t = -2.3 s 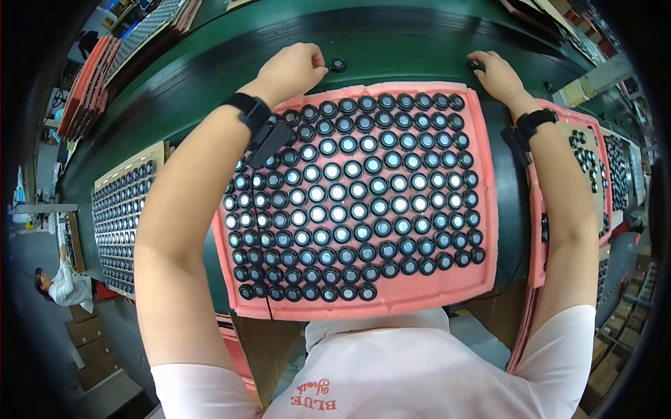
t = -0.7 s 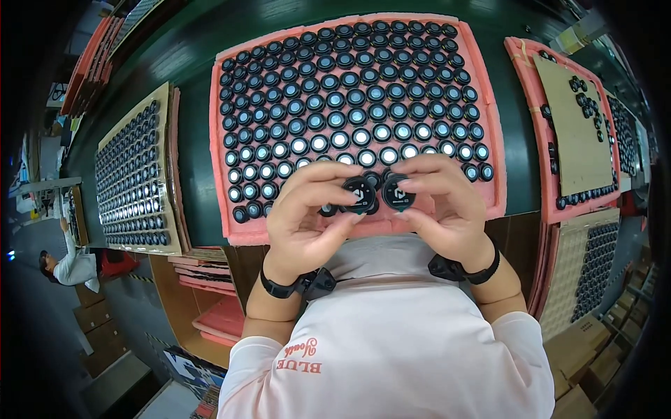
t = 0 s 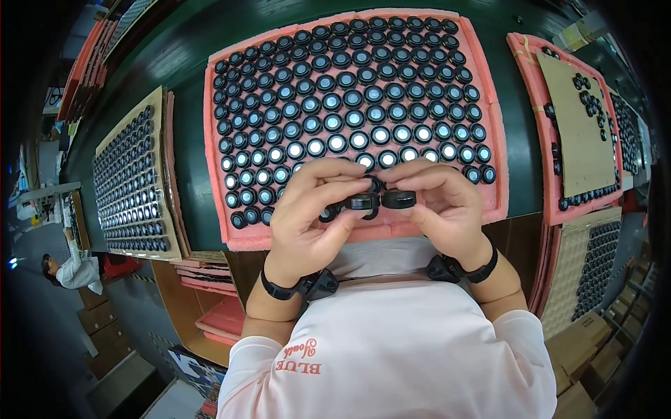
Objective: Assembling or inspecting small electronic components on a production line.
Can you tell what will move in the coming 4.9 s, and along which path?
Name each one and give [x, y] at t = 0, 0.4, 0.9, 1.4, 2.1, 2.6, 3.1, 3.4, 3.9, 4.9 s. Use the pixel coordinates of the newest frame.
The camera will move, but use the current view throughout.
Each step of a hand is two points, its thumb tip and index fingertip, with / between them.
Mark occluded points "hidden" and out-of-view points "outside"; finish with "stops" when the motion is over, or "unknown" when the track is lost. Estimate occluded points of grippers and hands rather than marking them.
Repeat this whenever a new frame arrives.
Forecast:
round black electronic module: [363, 201] [364, 203] [364, 208] [363, 206] [363, 206] [382, 211] [393, 210] [390, 207] stops
round black electronic module: [398, 199] [401, 199] [402, 204] [399, 206] [401, 201] [420, 202] [416, 206] [411, 203] stops
round black electronic module: [518, 19] [518, 19] [518, 19] [518, 19] [518, 19] [518, 19] [518, 19] [518, 19] [518, 19] [473, 11]
left hand: [357, 209]/[357, 183] [371, 219]/[360, 189] [365, 227]/[355, 184] [363, 225]/[349, 182] [366, 212]/[361, 183] [377, 216]/[384, 201] [386, 218]/[392, 201] [385, 218]/[392, 200] [380, 218]/[384, 197] [330, 189]/[324, 174]
right hand: [401, 212]/[397, 189] [399, 209]/[396, 185] [397, 223]/[406, 176] [398, 221]/[408, 179] [398, 214]/[403, 189] [427, 209]/[426, 195] [426, 219]/[424, 200] [422, 216]/[420, 196] [461, 142]/[462, 121] [476, 21]/[466, 4]

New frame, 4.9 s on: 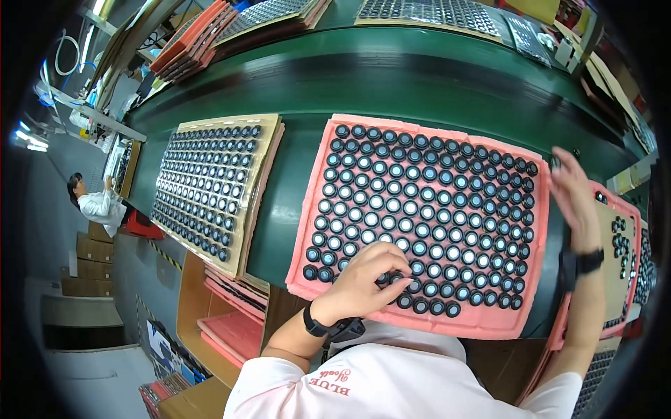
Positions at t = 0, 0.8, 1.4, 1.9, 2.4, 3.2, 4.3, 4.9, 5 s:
round black electronic module: [556, 163] [479, 327] [479, 333] [476, 328] [477, 328] [464, 335] [473, 316] stops
left hand: [404, 282]/[406, 270] [432, 304]/[437, 297] [444, 329]/[455, 300] [443, 321]/[460, 301] [445, 330]/[458, 302] [441, 339]/[455, 311] [416, 304]/[422, 282] [426, 331]/[449, 316] [426, 330]/[449, 313]
right hand: [554, 171]/[552, 150] [461, 311]/[468, 298] [457, 316]/[460, 310] [451, 323]/[461, 299] [457, 315]/[463, 309] [448, 328]/[453, 331] [474, 329]/[471, 319] stops

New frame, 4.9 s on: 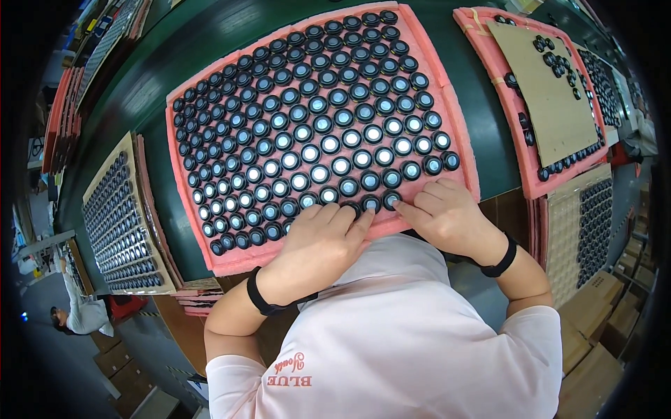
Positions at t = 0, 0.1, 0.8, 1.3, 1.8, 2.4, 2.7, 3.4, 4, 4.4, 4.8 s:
round black electronic module: outside outside outside outside outside outside [320, 200] [334, 221] [330, 223] stops
round black electronic module: outside outside outside outside outside [434, 30] [393, 190] [373, 213] [367, 213] stops
left hand: [359, 245]/[372, 215] [358, 243]/[371, 213] [364, 238]/[368, 208] [289, 27]/[287, 26] [284, 20]/[285, 8] [284, 84]/[283, 63] [326, 205]/[317, 184] [342, 238]/[333, 228] [339, 229]/[325, 200] [330, 228]/[335, 202] [339, 229]/[328, 205]
right hand: [415, 218]/[402, 205] [416, 218]/[402, 204] [416, 213]/[403, 196] [438, 6]/[439, 1] outside [424, 94]/[409, 67] [392, 199]/[382, 176] [374, 229]/[384, 204] [376, 223]/[371, 189] [375, 227]/[367, 203] [373, 219]/[364, 198]

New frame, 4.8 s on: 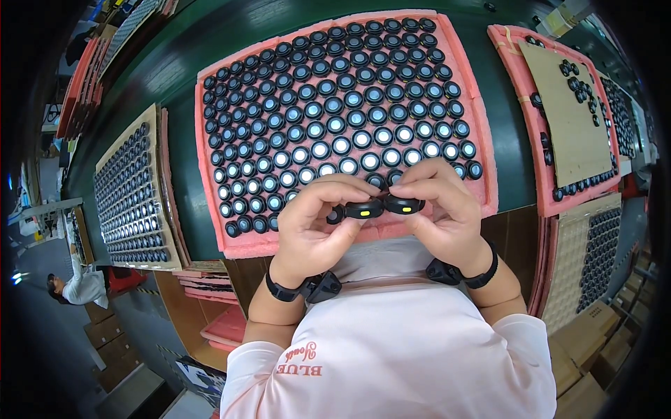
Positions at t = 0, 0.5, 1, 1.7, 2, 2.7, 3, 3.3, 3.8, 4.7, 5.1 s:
round black electronic module: [364, 209] [362, 207] [363, 207] [369, 204] [412, 191] [435, 201] stops
round black electronic module: [403, 205] [400, 202] [399, 202] [404, 203] [471, 174] [454, 199] stops
round black electronic module: [491, 6] [491, 6] [491, 6] [491, 6] [491, 6] [491, 6] [491, 6] [491, 6] outside [449, 188] [434, 218]
left hand: [366, 220]/[358, 196] [367, 225]/[356, 188] [362, 223]/[353, 187] [372, 208]/[365, 189] [408, 197]/[417, 175] [430, 203]/[435, 194] [429, 199]/[432, 190] [387, 180]/[389, 173] [300, 175]/[299, 169] [376, 197]/[371, 187] [408, 231]/[406, 195]
right hand: [399, 215]/[394, 193] [394, 223]/[404, 178] [396, 221]/[407, 180] [401, 211]/[404, 192] [465, 184]/[476, 166] [456, 201]/[462, 194] [460, 195]/[466, 188] [483, 102]/[487, 97] [409, 1]/outside [422, 202]/[425, 185] [417, 213]/[416, 206]

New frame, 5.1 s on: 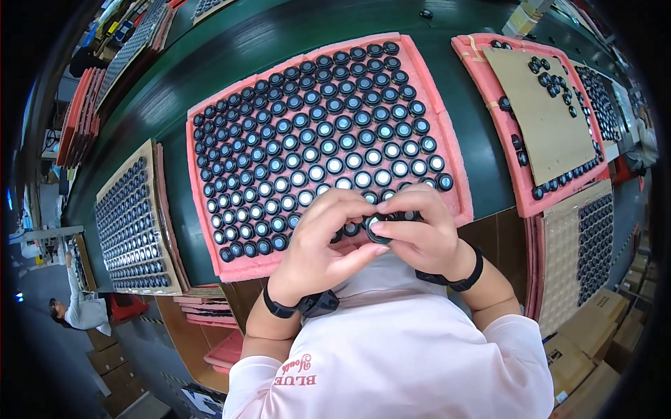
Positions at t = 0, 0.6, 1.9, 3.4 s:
round black electronic module: [379, 229] [380, 232] [381, 237] [443, 207]
left hand: [377, 245]/[372, 212] [374, 246]/[377, 220] [373, 253]/[372, 218] [226, 245]/[218, 239]
right hand: [386, 228]/[379, 221] [386, 239]/[380, 219] [392, 239]/[386, 237] [387, 51]/[379, 38]

